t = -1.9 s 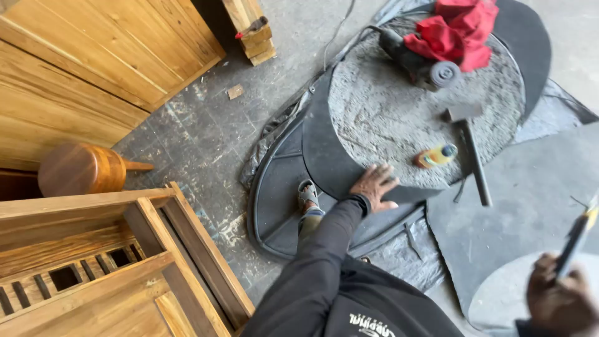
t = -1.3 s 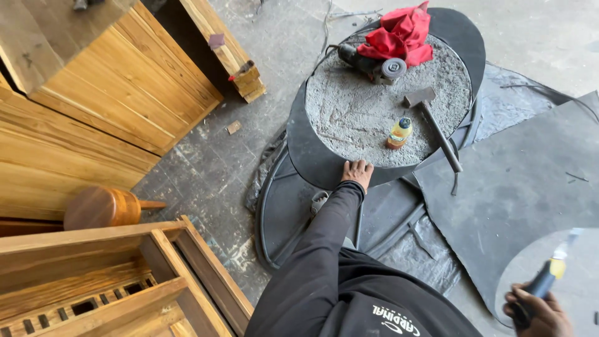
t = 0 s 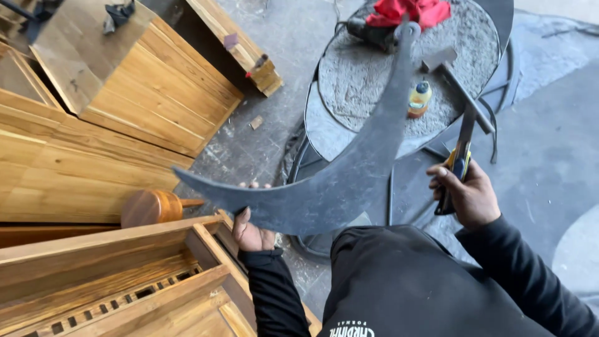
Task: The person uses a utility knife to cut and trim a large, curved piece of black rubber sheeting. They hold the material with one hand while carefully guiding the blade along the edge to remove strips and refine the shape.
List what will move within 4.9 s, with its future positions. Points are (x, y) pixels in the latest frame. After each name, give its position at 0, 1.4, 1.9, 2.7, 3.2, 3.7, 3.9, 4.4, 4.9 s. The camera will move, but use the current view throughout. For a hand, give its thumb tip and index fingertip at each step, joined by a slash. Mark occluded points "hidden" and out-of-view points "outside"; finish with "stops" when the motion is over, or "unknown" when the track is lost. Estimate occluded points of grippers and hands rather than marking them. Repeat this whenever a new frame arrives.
crescent-shaped black rubber piece: (335, 192) (429, 239) (432, 240) (435, 240) (432, 239) (431, 243) stops
black and yellow utility knife: (457, 167) (466, 181) (435, 169) (435, 176) (433, 179) (434, 184) (432, 182) (430, 185) (435, 190)
left hand: (249, 213)/(243, 186) (382, 169)/(379, 156) (392, 176)/(386, 164) (401, 179)/(388, 168) (401, 178)/(389, 167) (399, 181)/(388, 168) stops
right hand: (445, 170)/(444, 165) (476, 162)/(460, 155) (441, 175)/(430, 179) (441, 184)/(434, 192) (439, 187)/(431, 191) (440, 191)/(433, 192) (440, 190)/(429, 195) (439, 196)/(429, 200) (439, 199)/(431, 207)

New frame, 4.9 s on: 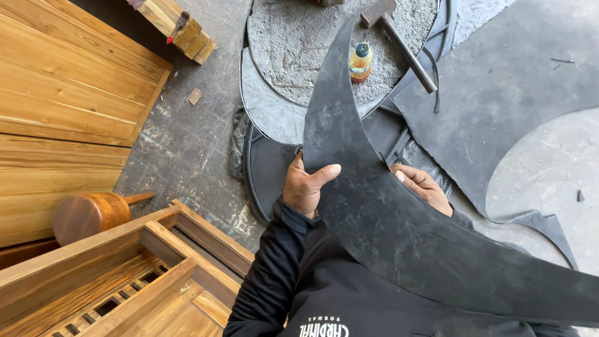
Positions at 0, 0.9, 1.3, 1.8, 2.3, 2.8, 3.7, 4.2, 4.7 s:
black and yellow utility knife: (386, 164) (386, 165) (389, 168) (391, 171) (390, 174) (394, 178) (398, 184) (398, 187) (398, 189)
right hand: (391, 173)/(384, 183) (396, 172)/(386, 182) (398, 177)/(386, 179) (401, 180)/(390, 194) (401, 176)/(392, 191) (404, 182)/(393, 193) (408, 189)/(396, 198) (409, 191)/(397, 200) (412, 195)/(394, 199)

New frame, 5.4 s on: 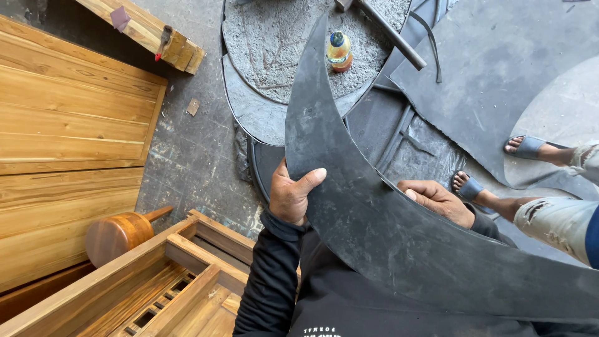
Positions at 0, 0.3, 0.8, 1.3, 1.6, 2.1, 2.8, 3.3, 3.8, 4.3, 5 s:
crescent-shaped black rubber piece: (377, 232) (375, 233) (373, 232) (376, 229) (377, 227) (378, 227) (377, 227) (373, 225) (376, 218) (377, 230) (377, 240)
black and yellow utility knife: (389, 184) (386, 183) (380, 179) (389, 183) (392, 184) (396, 188) (400, 192) (401, 194) (379, 168) (373, 176) (375, 188)
left hand: (325, 171)/(310, 162) (325, 175)/(309, 164) (323, 171)/(308, 162) (327, 167)/(311, 156) (327, 166)/(313, 154) (328, 165)/(314, 153) (327, 164)/(313, 151) (327, 163)/(312, 152) (330, 114)/(304, 108) (371, 143)/(361, 154) (382, 164)/(355, 168)
right hand: (406, 192)/(390, 197) (401, 191)/(389, 202) (392, 183)/(386, 201) (402, 187)/(389, 201) (406, 188)/(394, 203) (413, 190)/(398, 204) (418, 196)/(406, 212) (419, 198)/(409, 214) (395, 178)/(387, 190) (389, 182)/(388, 198) (385, 190)/(391, 207)

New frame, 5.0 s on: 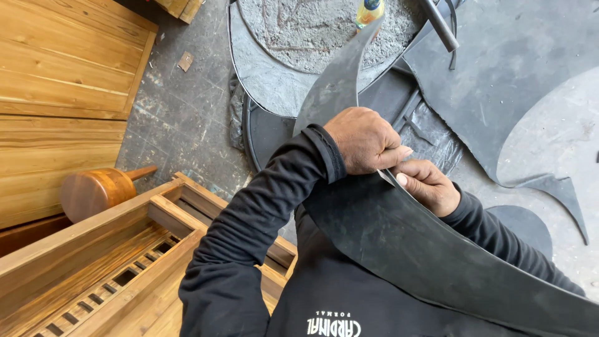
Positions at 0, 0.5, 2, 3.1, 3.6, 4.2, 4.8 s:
crescent-shaped black rubber piece: (386, 232) (385, 235) (379, 237) (380, 238) (379, 239) (386, 243) (385, 246)
black and yellow utility knife: (387, 177) (388, 183) (398, 202) (407, 210) (410, 213) (414, 211) (407, 211)
left hand: (402, 153)/(371, 153) (398, 156)/(367, 159) (395, 159)/(363, 159) (397, 159)/(364, 158) (394, 156)/(366, 159) (425, 178)/(395, 182) (420, 184)/(390, 181)
right hand: (398, 180)/(402, 199) (401, 187)/(402, 206) (415, 202)/(411, 222) (427, 209)/(420, 230) (430, 211)/(429, 234) (433, 211)/(445, 232) (425, 215)/(429, 234)

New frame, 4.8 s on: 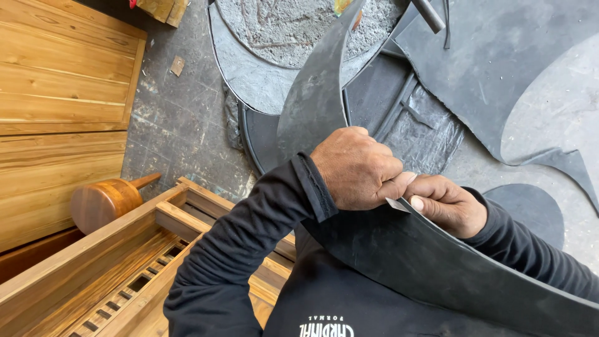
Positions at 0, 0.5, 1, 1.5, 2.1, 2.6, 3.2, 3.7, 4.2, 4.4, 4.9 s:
crescent-shaped black rubber piece: (376, 243) (374, 244) (371, 245) (371, 244) (370, 245) (368, 244) (373, 231) (367, 244) (361, 247) stops
black and yellow utility knife: (399, 204) (400, 208) (404, 214) (408, 220) (417, 227) (420, 229) (391, 195) (399, 206) (397, 212) (397, 215) (400, 222)
left hand: (407, 177)/(377, 176) (400, 180)/(369, 179) (397, 176)/(367, 181) (396, 178)/(367, 181) (394, 178)/(361, 181) (390, 177)/(358, 180) (377, 170)/(358, 177) (390, 182)/(366, 189) (390, 187)/(364, 188) (390, 189)/(364, 189) (386, 189)/(360, 192)
right hand: (416, 207)/(423, 225) (417, 208)/(422, 230) (419, 211)/(428, 234) (423, 215)/(439, 235) (430, 221)/(439, 242) (432, 223)/(431, 246) (408, 194)/(418, 211) (413, 204)/(429, 222) (415, 212)/(425, 229) (418, 214)/(429, 232) (412, 217)/(429, 234)

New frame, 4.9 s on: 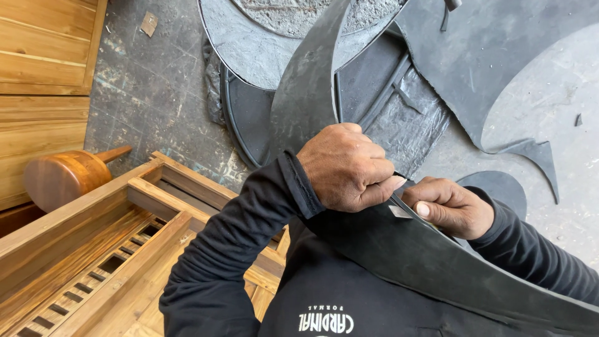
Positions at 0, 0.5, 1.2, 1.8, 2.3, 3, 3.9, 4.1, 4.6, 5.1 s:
black and yellow utility knife: (402, 213) (416, 221) (424, 227) (427, 232) (415, 235) (426, 244) (437, 250) (438, 251) (464, 260) (411, 177)
left hand: (397, 179)/(367, 181) (398, 179)/(366, 181) (399, 181)/(368, 182) (397, 181)/(369, 182) (392, 181)/(363, 186) (388, 185)/(358, 189) (390, 188)/(357, 191) (389, 187)/(359, 191) (382, 179)/(353, 185) (381, 170)/(347, 175)
right hand: (417, 208)/(431, 226) (424, 214)/(433, 235) (433, 220)/(440, 237) (435, 223)/(443, 241) (416, 223)/(433, 236) (431, 230)/(448, 248) (445, 238)/(451, 258) (446, 238)/(459, 257) (464, 247)/(480, 260) (398, 196)/(383, 186)

